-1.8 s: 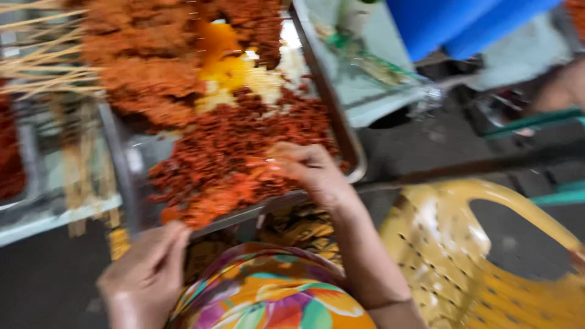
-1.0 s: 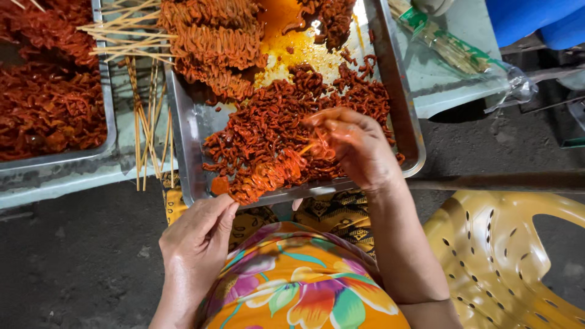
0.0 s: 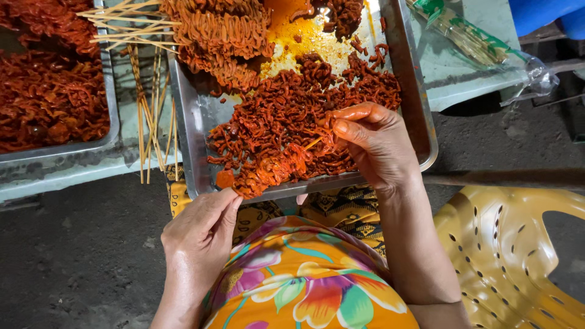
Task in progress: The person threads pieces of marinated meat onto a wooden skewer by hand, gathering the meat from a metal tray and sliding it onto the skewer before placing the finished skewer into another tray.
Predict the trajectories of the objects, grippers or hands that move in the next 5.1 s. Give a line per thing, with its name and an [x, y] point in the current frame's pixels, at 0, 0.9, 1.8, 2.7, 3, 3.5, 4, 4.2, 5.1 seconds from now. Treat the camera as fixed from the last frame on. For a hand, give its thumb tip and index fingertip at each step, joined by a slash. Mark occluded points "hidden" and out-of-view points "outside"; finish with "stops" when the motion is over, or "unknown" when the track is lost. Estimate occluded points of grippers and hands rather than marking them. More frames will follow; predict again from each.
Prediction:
wooden skewer with marinated meat: [276, 167] [282, 164] [277, 162] [271, 163] [273, 163] [277, 163] [273, 166] [272, 164] [274, 155]
strip of red marinated meat: [327, 131] [322, 131] [321, 121] [316, 126] [317, 127] [319, 126] [316, 127] [318, 125] [294, 136]
left hand: [238, 199]/[233, 191] [244, 197]/[239, 193] [244, 194]/[239, 189] [239, 197]/[236, 188] [239, 195]/[233, 190] [242, 197]/[239, 188] [239, 198]/[235, 189] [237, 197]/[233, 189] [246, 189]/[242, 182]
right hand: [343, 126]/[344, 115] [343, 127]/[341, 103] [342, 122]/[334, 109] [331, 135]/[333, 123] [342, 132]/[338, 119] [343, 125]/[344, 116] [333, 135]/[340, 119] [334, 136]/[340, 121] [329, 132]/[313, 109]

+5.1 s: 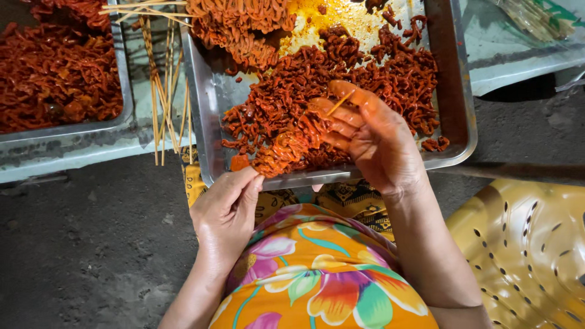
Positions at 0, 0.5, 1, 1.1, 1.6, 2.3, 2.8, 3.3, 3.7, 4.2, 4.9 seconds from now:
wooden skewer with marinated meat: [292, 143] [293, 145] [295, 141] [293, 142] [257, 114] [270, 138] [286, 128] [279, 117] [276, 116] hidden hidden
clump of red marinated meat: hidden hidden hidden hidden hidden hidden [92, 99] [10, 105] outside [68, 118] [56, 80]
left hand: [261, 179]/[257, 172] [265, 173]/[260, 167] [262, 166]/[256, 162] [260, 166]/[254, 162] [231, 159]/[226, 155] [283, 195]/[262, 165] [298, 176]/[288, 163] [298, 176]/[283, 158] [292, 175]/[280, 158] [293, 170]/[280, 154] [298, 167]/[285, 150]
right hand: [356, 121]/[337, 94] [323, 129]/[325, 106] [333, 116]/[322, 109] [331, 118]/[319, 110] [368, 105]/[370, 79] [244, 135]/[229, 125] [153, 110]/[94, 105] outside [3, 104]/outside [89, 118]/[67, 116] [77, 91]/[58, 86]

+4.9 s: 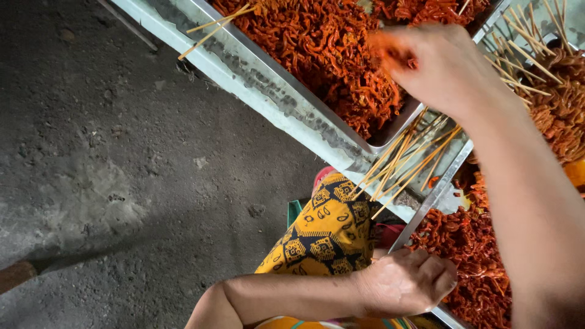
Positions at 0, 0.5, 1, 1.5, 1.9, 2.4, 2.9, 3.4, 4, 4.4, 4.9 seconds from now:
wooden skewer with marinated meat: hidden hidden hidden [478, 251] [477, 249] [477, 247] [476, 247] [475, 248] [465, 245] [475, 248] [439, 210]
clump of red marinated meat: [388, 55] [296, 47] [358, 32] [428, 51] [346, 74] [393, 38] [384, 83] [404, 71] [389, 89] [424, 84] [530, 245]
left hand: [432, 285]/[441, 269] [426, 292]/[431, 272] [432, 285]/[440, 268] [431, 286]/[441, 267] [432, 284]/[441, 266] [432, 283]/[442, 265] [435, 282]/[444, 267] [432, 278]/[442, 264] [430, 280]/[437, 263] [416, 273]/[434, 258] [394, 222]/[403, 216]
right hand: [380, 70]/[370, 48] [300, 73]/[291, 29] [370, 41]/[367, 11] [419, 61]/[415, 47] [344, 80]/[344, 65] [378, 59]/[387, 47] [376, 86]/[379, 76] [401, 75]/[396, 64] [380, 103]/[381, 80] [431, 87]/[434, 70] [534, 252]/[534, 235]

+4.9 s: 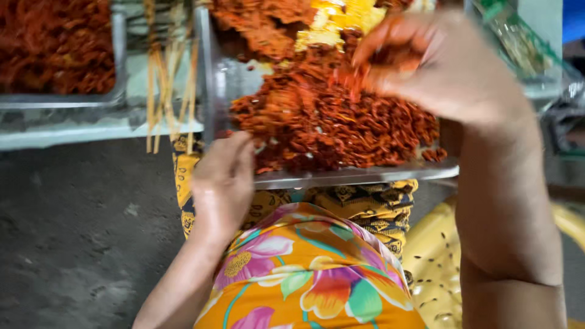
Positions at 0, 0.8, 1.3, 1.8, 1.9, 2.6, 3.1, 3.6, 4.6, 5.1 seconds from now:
wooden skewer with marinated meat: [279, 105] [310, 99] [307, 100] [306, 103] [304, 104] [303, 108] [329, 135] [329, 138] [322, 140] [323, 142]
clump of red marinated meat: [352, 78] [365, 138] hidden hidden hidden hidden hidden hidden hidden hidden
strip of red marinated meat: hidden hidden [402, 129] [381, 113] [366, 109] [393, 121] [384, 118] stops
left hand: [248, 147]/[246, 137] [265, 134]/[261, 129] [264, 134]/[260, 129] [265, 135]/[262, 131] [265, 135]/[262, 132] [264, 137]/[260, 133] [280, 154]/[277, 150] [285, 157]/[281, 152] [280, 161]/[279, 153] [278, 162]/[275, 156]
right hand: [366, 80]/[358, 62] [364, 140]/[376, 132] [410, 132]/[413, 122] [376, 121]/[378, 108] [375, 112]/[374, 102] [401, 124]/[403, 110] [400, 119]/[403, 106] [399, 126]/[403, 110] [389, 124]/[399, 110] [390, 129]/[398, 108]

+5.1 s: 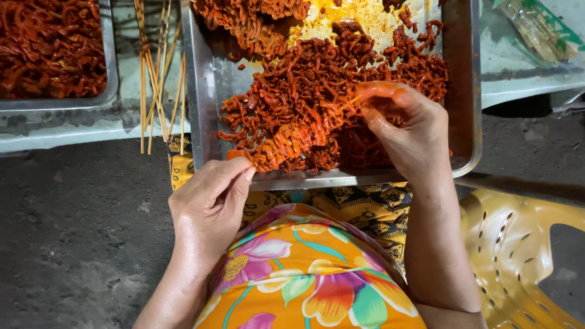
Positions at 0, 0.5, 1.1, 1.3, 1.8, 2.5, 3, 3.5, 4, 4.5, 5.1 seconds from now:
strip of red marinated meat: [352, 102] [351, 116] [352, 106] [350, 104] [352, 102] [355, 102] [342, 101] [357, 105] [354, 114] [358, 109] [354, 101]
right hand: [365, 109]/[367, 86] [365, 114]/[360, 99] [374, 107]/[371, 93] [372, 109]/[373, 95] [376, 108]/[379, 92] [378, 109]/[381, 82] [370, 108]/[359, 98] [385, 97]/[379, 99] [372, 119]/[374, 99] [378, 100]/[379, 86] [375, 99]/[370, 90]

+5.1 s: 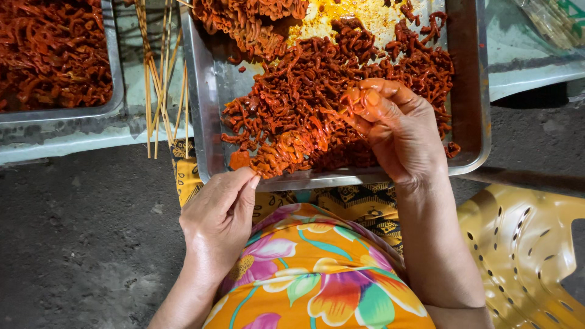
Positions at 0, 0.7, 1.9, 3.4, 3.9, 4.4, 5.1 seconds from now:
wooden skewer with marinated meat: [295, 145] [291, 145] [295, 128] [297, 135] [296, 136] [292, 140] [294, 140]
strip of red marinated meat: hidden hidden [395, 98] [355, 105] [351, 99] [350, 100] [345, 99]
left hand: [256, 178]/[250, 173] [250, 178]/[242, 173] [253, 165]/[248, 161] [254, 169]/[247, 165] [256, 169]/[249, 164] stops
right hand: [376, 98]/[371, 88] [371, 111]/[377, 95] [407, 102]/[412, 85] [378, 108]/[379, 93] [375, 105]/[374, 89] [373, 107]/[377, 91] [358, 110]/[359, 90]

